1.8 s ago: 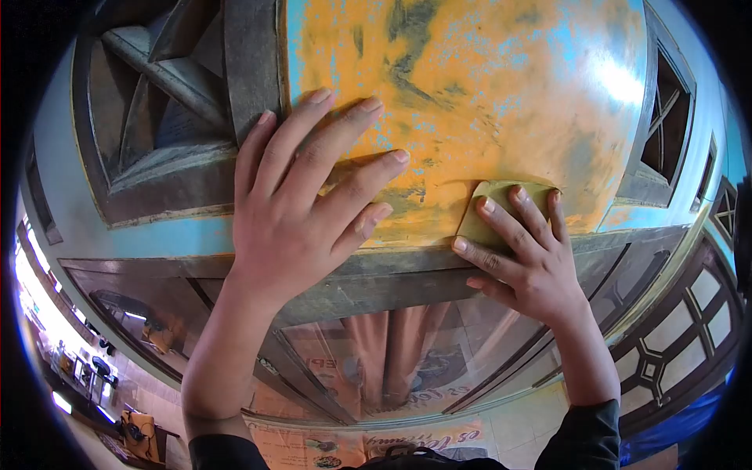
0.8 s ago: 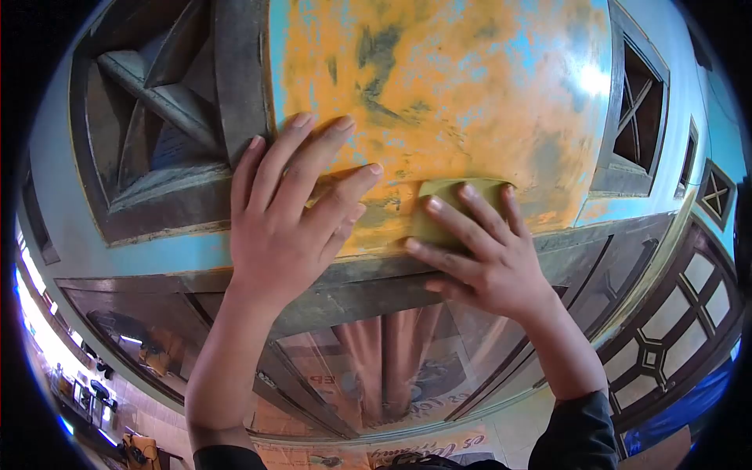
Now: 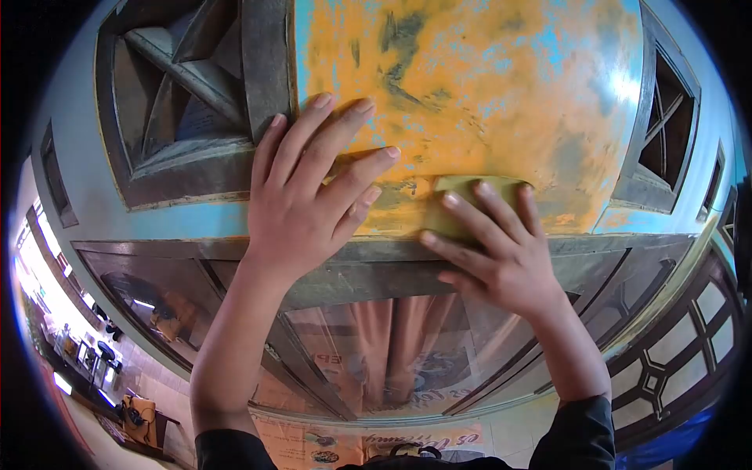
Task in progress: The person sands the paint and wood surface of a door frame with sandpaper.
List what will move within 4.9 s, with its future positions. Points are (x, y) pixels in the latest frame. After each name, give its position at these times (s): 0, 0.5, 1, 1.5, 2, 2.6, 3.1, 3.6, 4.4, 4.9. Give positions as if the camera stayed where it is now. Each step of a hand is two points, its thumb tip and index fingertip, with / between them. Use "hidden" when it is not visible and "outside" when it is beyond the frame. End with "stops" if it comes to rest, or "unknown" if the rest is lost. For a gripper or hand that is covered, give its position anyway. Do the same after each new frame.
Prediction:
olive-green sandpaper sheet: (475, 210) (539, 149) (483, 197) (543, 104) (483, 168) (551, 104) (491, 176) (524, 79) (435, 135) (442, 169)
right hand: (448, 276)/(428, 235) (478, 229)/(477, 172) (432, 285)/(425, 216) (481, 196)/(492, 113) (425, 269)/(415, 185) (489, 202)/(498, 113) (448, 263)/(442, 189) (452, 181)/(455, 93) (384, 249)/(371, 159) (443, 227)/(410, 199)

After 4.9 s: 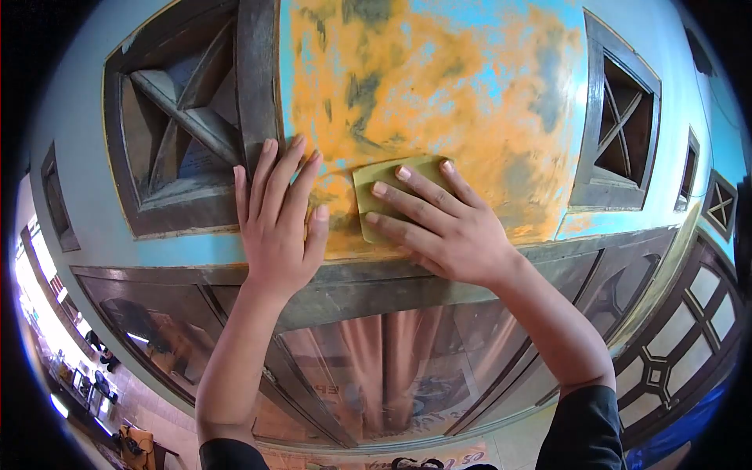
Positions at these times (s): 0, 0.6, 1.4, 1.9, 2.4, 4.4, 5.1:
olive-green sandpaper sheet: (403, 199) (405, 180) (420, 159) (375, 87) (424, 169) (387, 138) (360, 122)
left hand: (316, 203)/(311, 155) (458, 253)/(456, 178) (459, 250)/(472, 172) (442, 185)/(431, 102) (459, 247)/(461, 171) (442, 225)/(431, 140) (436, 222)/(418, 134)
right hand: (408, 246)/(378, 225) (474, 241)/(464, 218) (515, 146)/(521, 100) (515, 146)/(521, 99) (518, 148)/(524, 101) stops

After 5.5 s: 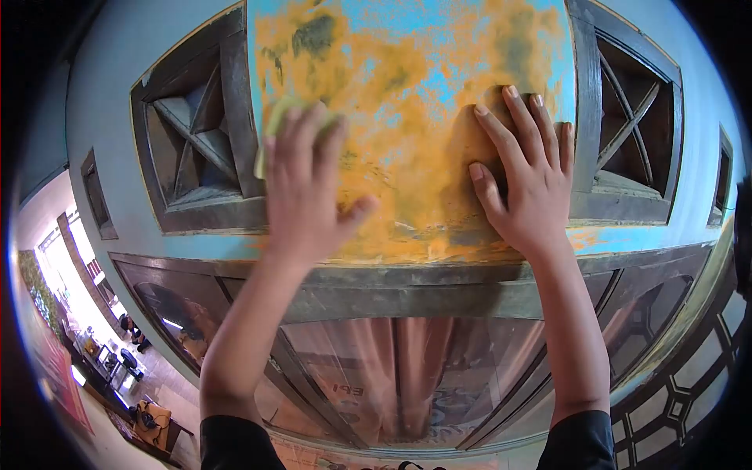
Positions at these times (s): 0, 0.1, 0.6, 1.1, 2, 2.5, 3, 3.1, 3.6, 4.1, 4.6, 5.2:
olive-green sandpaper sheet: (300, 141) (377, 207) (314, 199) (279, 196) (286, 205) (303, 247) (279, 246) (281, 252) (274, 248) (287, 253) (311, 211) (382, 247)
left hand: (402, 228)/(377, 145) (423, 270)/(407, 189) (397, 270)/(364, 197) (353, 256)/(325, 187) (343, 257)/(318, 197) (363, 283)/(319, 233) (339, 280)/(290, 235) (340, 289)/(292, 243) (330, 278)/(281, 231) (346, 291)/(297, 238) (357, 267)/(324, 197) (409, 305)/(410, 233)
right hand: (483, 164)/(482, 111) (484, 166)/(483, 111) (480, 171)/(479, 117) (480, 173)/(482, 120) (473, 196)/(491, 146) (456, 264)/(484, 222) unknown

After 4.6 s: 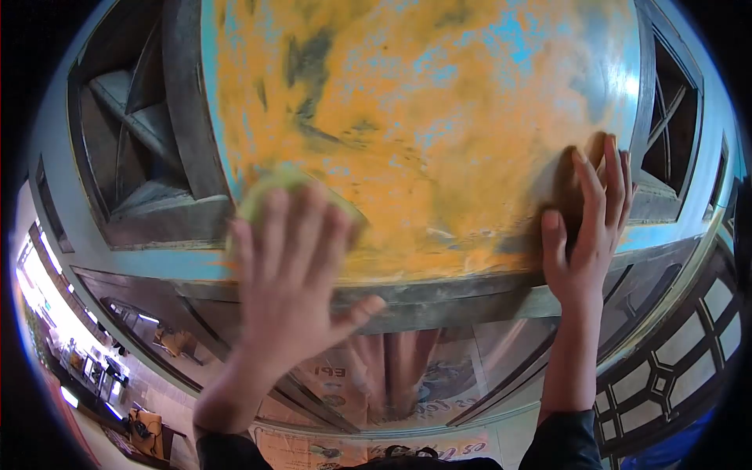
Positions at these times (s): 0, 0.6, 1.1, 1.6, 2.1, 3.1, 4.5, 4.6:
olive-green sandpaper sheet: (295, 214) (399, 258) (362, 144) (446, 255) (423, 217) (456, 224) (378, 260) (410, 253)
left hand: (367, 288)/(316, 192) (435, 327)/(441, 240) (445, 277)/(431, 166) (476, 318)/(478, 237) (467, 302)/(479, 219) (480, 297)/(502, 214) (422, 323)/(430, 264) (439, 323)/(456, 264)
right hand: (549, 204)/(574, 152) (556, 197)/(578, 144) (557, 204)/(577, 149) (557, 206)/(579, 150) (555, 207)/(579, 152) (565, 214)/(579, 156) stops

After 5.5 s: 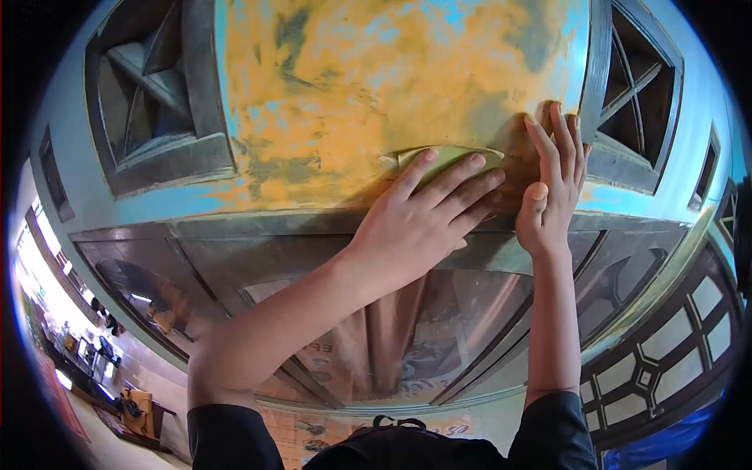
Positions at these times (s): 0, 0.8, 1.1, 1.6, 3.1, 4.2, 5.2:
olive-green sandpaper sheet: (448, 174) (452, 181) (453, 189) (466, 185) (464, 225) (451, 223) (499, 164)
left hand: (448, 241)/(480, 205) (458, 252)/(478, 216) (413, 258)/(430, 219) (370, 253)/(379, 224) (336, 249)/(321, 206) (337, 249)/(331, 215) (337, 253)/(333, 218)
right hand: (529, 184)/(528, 118) (484, 249)/(494, 181) (436, 240)/(454, 176) (405, 232)/(440, 165) (422, 247)/(466, 202) (418, 256)/(435, 211) (421, 220)/(455, 164)

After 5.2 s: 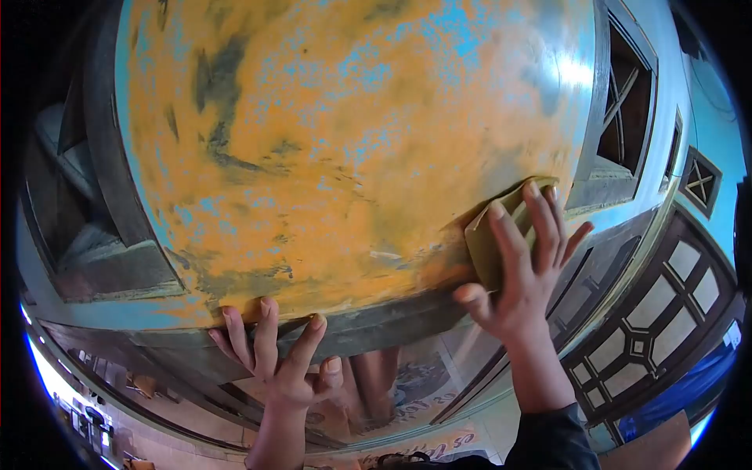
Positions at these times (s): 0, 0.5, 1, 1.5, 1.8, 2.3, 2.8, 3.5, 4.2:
olive-green sandpaper sheet: (511, 233) (488, 241) (445, 282) (451, 281) (445, 283) (501, 208) (447, 240) (510, 147) (451, 143)
left hand: (329, 358)/(314, 316) (330, 359)/(315, 317) (332, 356)/(319, 317) (331, 356)/(318, 318) (331, 356)/(318, 318) (332, 355)/(321, 317) (331, 359)/(315, 316) (315, 365)/(286, 319) (246, 301)/(237, 233)
right hand: (426, 313)/(455, 237) (437, 314)/(450, 232) (415, 333)/(419, 259) (414, 347)/(421, 266) (413, 342)/(414, 267) (420, 311)/(438, 217) (410, 315)/(400, 239) (410, 277)/(428, 163) (364, 291)/(367, 193)

